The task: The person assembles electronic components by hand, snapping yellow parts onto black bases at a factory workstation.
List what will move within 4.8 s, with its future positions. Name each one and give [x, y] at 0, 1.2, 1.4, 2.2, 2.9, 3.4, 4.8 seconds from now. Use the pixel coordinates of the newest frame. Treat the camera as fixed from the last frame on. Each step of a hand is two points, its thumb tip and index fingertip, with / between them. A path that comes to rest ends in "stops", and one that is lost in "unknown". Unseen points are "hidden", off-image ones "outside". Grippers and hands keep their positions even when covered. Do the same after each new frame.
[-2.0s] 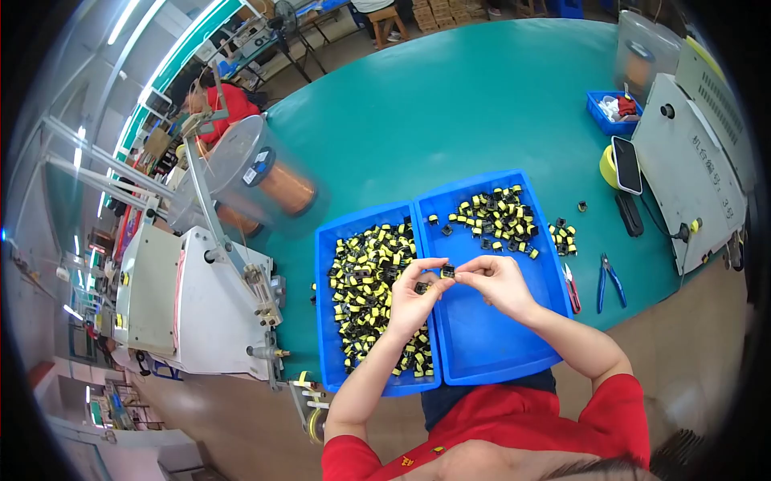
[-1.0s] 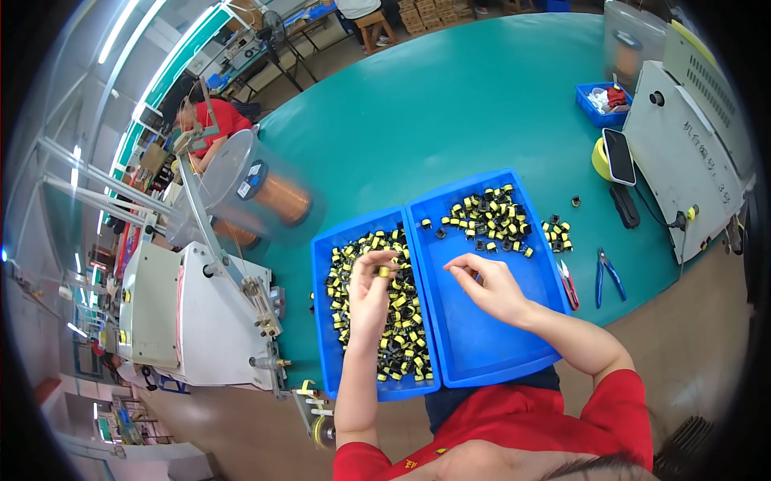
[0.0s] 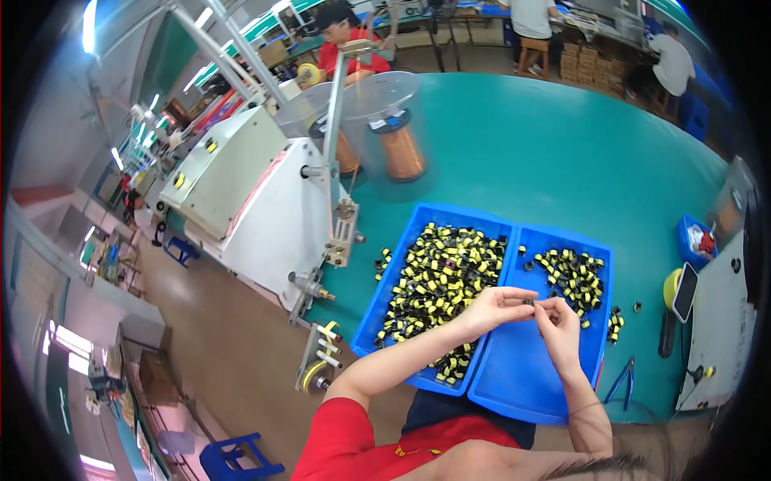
black bobbin with yellow tape: [530, 303] [515, 298] [515, 298] [518, 303] [521, 307] stops
left hand: [529, 308]/[537, 294] [515, 302]/[525, 288] [512, 302]/[523, 287] [519, 310]/[522, 291] [516, 302]/[530, 296] [521, 299]/[534, 296] [523, 303]/[536, 295]
right hand: [536, 307]/[534, 310] [547, 297]/[545, 305] [549, 298]/[546, 307] [530, 303]/[555, 301] [538, 299]/[557, 306] [538, 302]/[555, 308] [535, 297]/[547, 306]

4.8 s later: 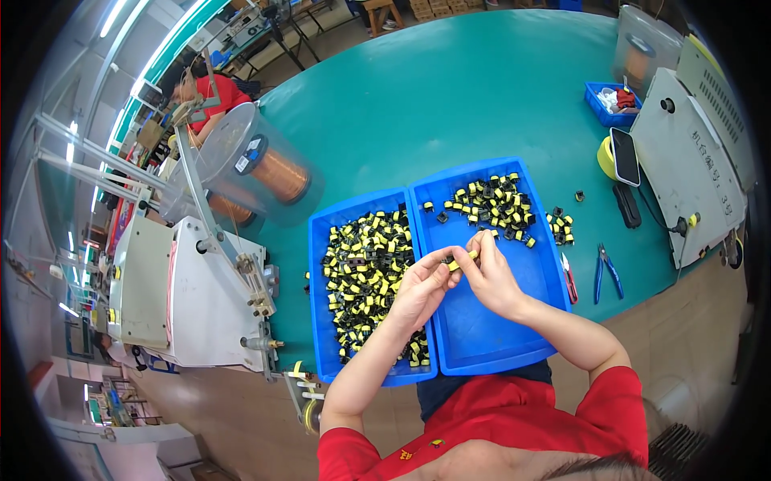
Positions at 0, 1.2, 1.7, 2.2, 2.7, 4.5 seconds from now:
black bobbin with yellow tape: [452, 265] [442, 267] [441, 259] [449, 264] [340, 238] [405, 268]
handful of yellow and black bobbins: hidden hidden hidden hidden [474, 192] [470, 225]
left hand: [445, 264]/[458, 247] [431, 261]/[448, 251] [443, 269]/[444, 247] [452, 273]/[447, 252] [342, 240]/[337, 225] [411, 255]/[419, 255]
right hand: [456, 251]/[475, 252] [452, 263]/[462, 267] [450, 265]/[454, 266] [462, 256]/[464, 255] [443, 218]/[432, 197] [441, 239]/[443, 221]

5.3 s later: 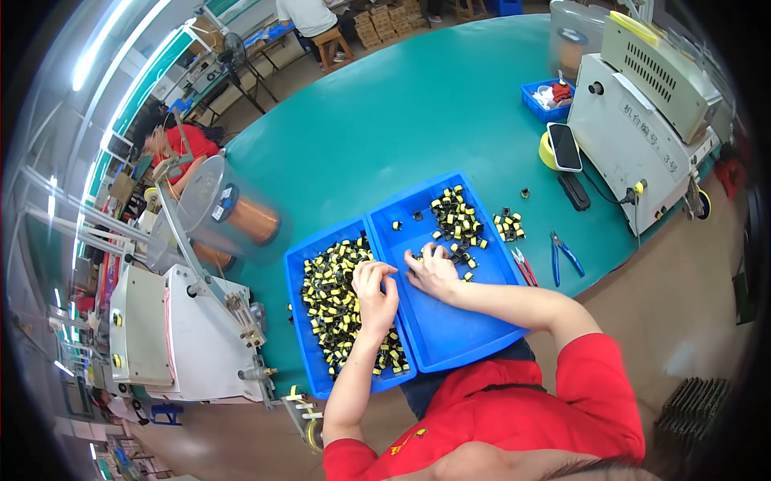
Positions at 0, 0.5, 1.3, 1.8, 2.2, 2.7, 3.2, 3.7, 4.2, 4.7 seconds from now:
black bobbin with yellow tape: [383, 286] [380, 281] [389, 273] [390, 271] [393, 280] [392, 289] [390, 286] [388, 288] hidden hidden
handful of yellow and black bobbins: [434, 256] [426, 252] [432, 277] [431, 272] [431, 273] [436, 268] [434, 267] [439, 262] stops
left hand: [385, 275]/[390, 271] [384, 271]/[385, 263] [386, 276]/[385, 255] [384, 275]/[384, 257] [400, 282]/[394, 265] [386, 272]/[397, 261] [382, 269]/[399, 258] [381, 269]/[394, 261] [327, 268]/[330, 261] [417, 278]/[409, 262]
right hand: [408, 273]/[409, 252] [405, 257]/[415, 244] [426, 248]/[407, 273] [428, 240]/[402, 263] [427, 241]/[400, 264] [434, 233]/[408, 256] [437, 231]/[407, 253] [440, 227]/[409, 247] [436, 236]/[410, 255] [443, 233]/[414, 246]

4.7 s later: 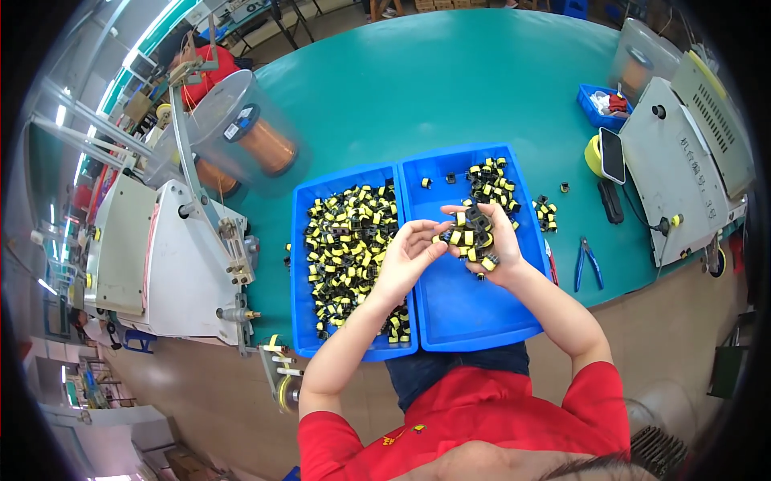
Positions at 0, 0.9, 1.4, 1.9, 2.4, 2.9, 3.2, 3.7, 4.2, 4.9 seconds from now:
handful of yellow and black bobbins: [472, 237] [474, 241] [476, 239] [467, 257] stops
black bobbin with yellow tape: [443, 237] [441, 237] [434, 240] [425, 247] [420, 246] [407, 234] hidden hidden hidden hidden
left hand: [442, 244]/[436, 224] [440, 241]/[440, 231] [425, 238]/[441, 221] [442, 242]/[443, 240] [435, 248]/[437, 230] [431, 240]/[420, 220] [429, 241]/[423, 219] [437, 246]/[428, 228] [436, 242]/[424, 217] [429, 239]/[416, 218]
right hand: [482, 202]/[445, 208] [482, 203]/[446, 210] [479, 204]/[452, 216] [460, 218]/[437, 235] [468, 215]/[439, 226] [468, 214]/[437, 215] [466, 219]/[431, 222] [465, 219]/[433, 218] [465, 218]/[434, 212] [460, 217]/[430, 218]

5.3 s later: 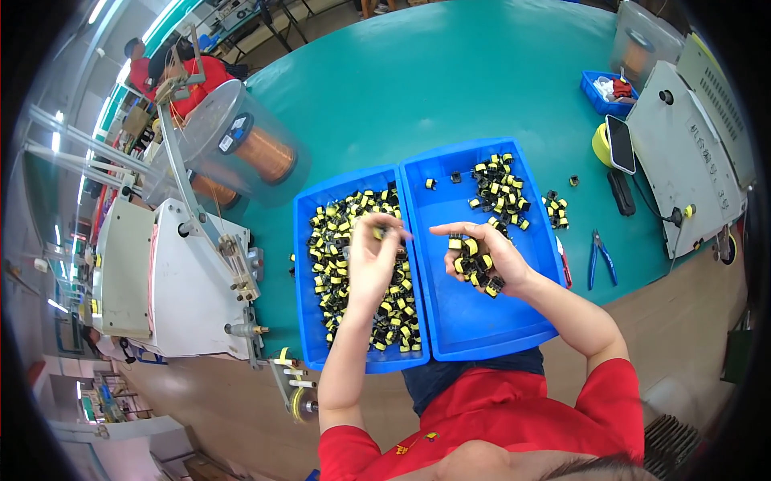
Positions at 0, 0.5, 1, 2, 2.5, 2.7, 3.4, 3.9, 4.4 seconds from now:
handful of yellow and black bobbins: [475, 263] [477, 266] [478, 264] [478, 251] [474, 258] [472, 255] [470, 260] [479, 239] [529, 233]
black bobbin with yellow tape: [455, 243] [437, 241] [416, 233] hidden hidden hidden hidden hidden hidden
black bobbin with yellow tape: hidden hidden hidden [422, 237] [416, 227] [367, 214] hidden hidden hidden
black bobbin with yellow tape: hidden hidden hidden hidden hidden hidden [442, 242] [436, 233] [415, 222]
left hand: [399, 231]/[390, 218] [425, 237]/[440, 227] [404, 229]/[413, 220] [409, 231]/[433, 226] [413, 227]/[412, 218] [374, 215]/[365, 209] [442, 252]/[439, 229] [438, 238]/[432, 225] [414, 225]/[412, 214]
right hand: [468, 221]/[433, 228] [469, 225]/[436, 222] [469, 218]/[437, 219] [468, 221]/[446, 231] [461, 224]/[443, 233] [459, 226]/[440, 235] [458, 229]/[444, 247] [477, 211]/[461, 225] [540, 202]/[520, 211]

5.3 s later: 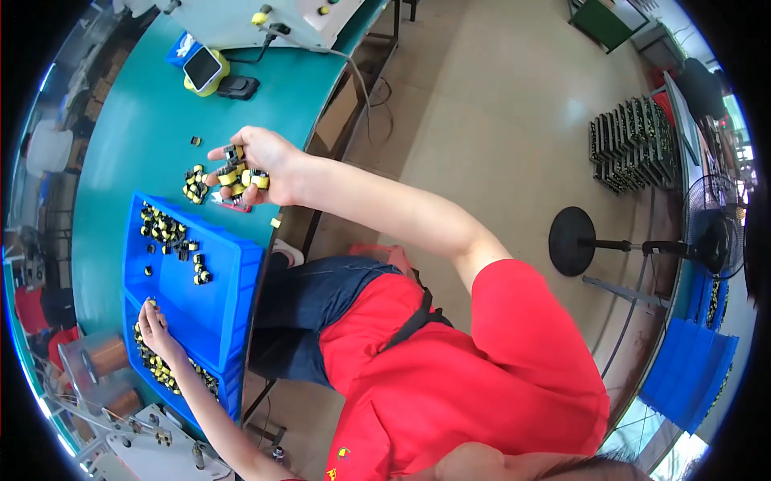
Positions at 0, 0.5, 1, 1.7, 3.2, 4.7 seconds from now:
handful of yellow and black bobbins: [239, 176] [222, 196] [182, 231] [155, 287] [173, 308] [173, 293]
black bobbin with yellow tape: [152, 302] [163, 297] [169, 301] [147, 308] hidden hidden
left hand: [145, 305]/[147, 298] [162, 298]/[161, 295] [175, 296]/[163, 301] [153, 305]/[144, 307] [158, 311]/[146, 303] [134, 333]/[136, 318]
right hand: [234, 143]/[213, 159] [202, 173]/[187, 196] [160, 211]/[159, 232] [132, 277]/[140, 286] [146, 295]/[168, 318] [150, 288]/[157, 298]

